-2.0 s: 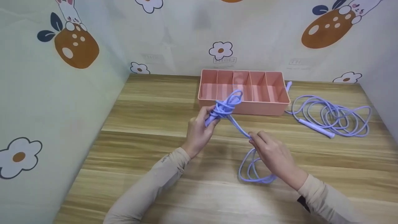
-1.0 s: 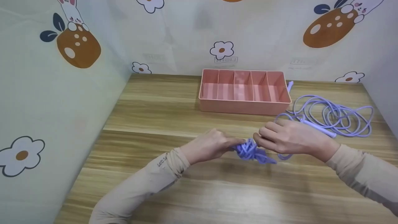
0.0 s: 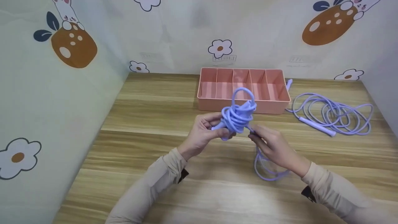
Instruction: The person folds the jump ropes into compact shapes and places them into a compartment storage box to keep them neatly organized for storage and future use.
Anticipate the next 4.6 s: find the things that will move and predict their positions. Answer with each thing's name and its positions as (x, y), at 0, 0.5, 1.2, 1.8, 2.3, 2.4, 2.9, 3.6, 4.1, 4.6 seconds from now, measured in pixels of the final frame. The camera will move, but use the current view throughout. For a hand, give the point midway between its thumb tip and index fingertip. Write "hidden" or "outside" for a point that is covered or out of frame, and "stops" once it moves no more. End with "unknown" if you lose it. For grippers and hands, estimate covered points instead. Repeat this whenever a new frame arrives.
purple jump rope: (236, 118) (219, 103) (229, 110) (241, 139) (250, 165) (251, 163) (253, 141) (235, 115) (223, 101) (232, 114)
left hand: (229, 126) (214, 111) (219, 116) (234, 138) (239, 161) (240, 160) (240, 142) (226, 121) (214, 109) (221, 119)
right hand: (247, 135) (246, 139) (250, 131) (248, 137) (249, 146) (251, 142) (247, 124) (240, 135) (236, 136) (241, 138)

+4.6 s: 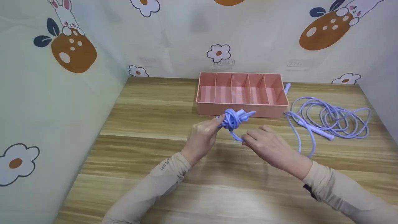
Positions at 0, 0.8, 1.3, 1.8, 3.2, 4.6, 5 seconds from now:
purple jump rope: (231, 119) (247, 159) (249, 155) (242, 139) (222, 110) (248, 160) (244, 153)
left hand: (220, 123) (236, 155) (235, 154) (230, 143) (211, 117) (236, 159) (231, 154)
right hand: (241, 143) (246, 149) (244, 138) (244, 145) (241, 143) (250, 145) (246, 136)

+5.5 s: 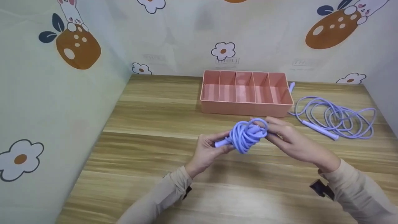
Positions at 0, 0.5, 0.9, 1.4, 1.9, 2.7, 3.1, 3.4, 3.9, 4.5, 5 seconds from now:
purple jump rope: (243, 137) (243, 141) (234, 126) (235, 128) (239, 133) (259, 161) (252, 146) (254, 153) (259, 175) (228, 120) (235, 128)
left hand: (230, 142) (234, 145) (227, 136) (225, 136) (228, 140) (243, 161) (237, 152) (238, 158) (243, 172) (220, 131) (224, 138)
right hand: (256, 132) (252, 138) (248, 138) (252, 148) (250, 149) (251, 127) (266, 112) (258, 119) (244, 128) (247, 132) (251, 142)

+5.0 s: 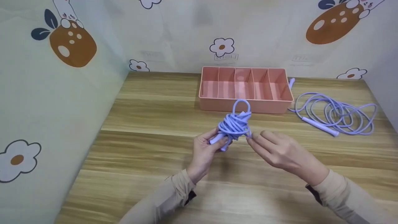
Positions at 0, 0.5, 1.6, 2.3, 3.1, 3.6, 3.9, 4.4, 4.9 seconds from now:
purple jump rope: (234, 125) (239, 135) (245, 141) (244, 137) (237, 127) (237, 129) (238, 131) (242, 128) (242, 127)
left hand: (223, 135) (229, 143) (231, 148) (230, 146) (226, 134) (226, 135) (226, 135) (227, 132) (227, 132)
right hand: (250, 140) (248, 142) (256, 132) (259, 128) (255, 125) (252, 126) (254, 139) (266, 142) (262, 138)

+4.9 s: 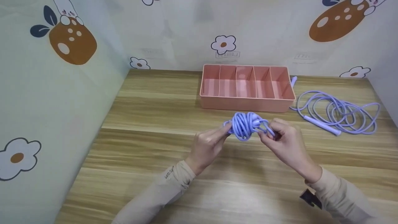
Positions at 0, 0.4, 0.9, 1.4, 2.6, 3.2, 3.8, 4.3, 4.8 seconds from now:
purple jump rope: (243, 126) (239, 122) (238, 117) (240, 115) (258, 101) (265, 94) (261, 75) (252, 72) (246, 73)
left hand: (228, 131) (224, 127) (223, 122) (224, 121) (241, 111) (246, 124) (234, 130) (228, 131) (228, 132)
right hand: (263, 138) (260, 135) (262, 128) (262, 124) (251, 107) (260, 98) (257, 79) (248, 77) (244, 78)

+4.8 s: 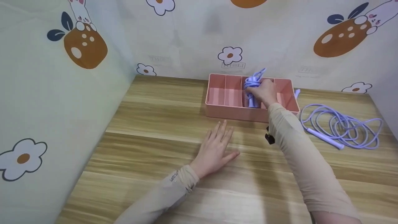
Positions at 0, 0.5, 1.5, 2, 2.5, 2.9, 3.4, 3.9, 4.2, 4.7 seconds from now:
purple jump rope: (252, 84) (249, 86) (248, 88) (248, 88) (248, 95) stops
right hand: (249, 89) (246, 92) (246, 95) (247, 94) (255, 88) (300, 87) (302, 123) (301, 128) (304, 132) (308, 139)

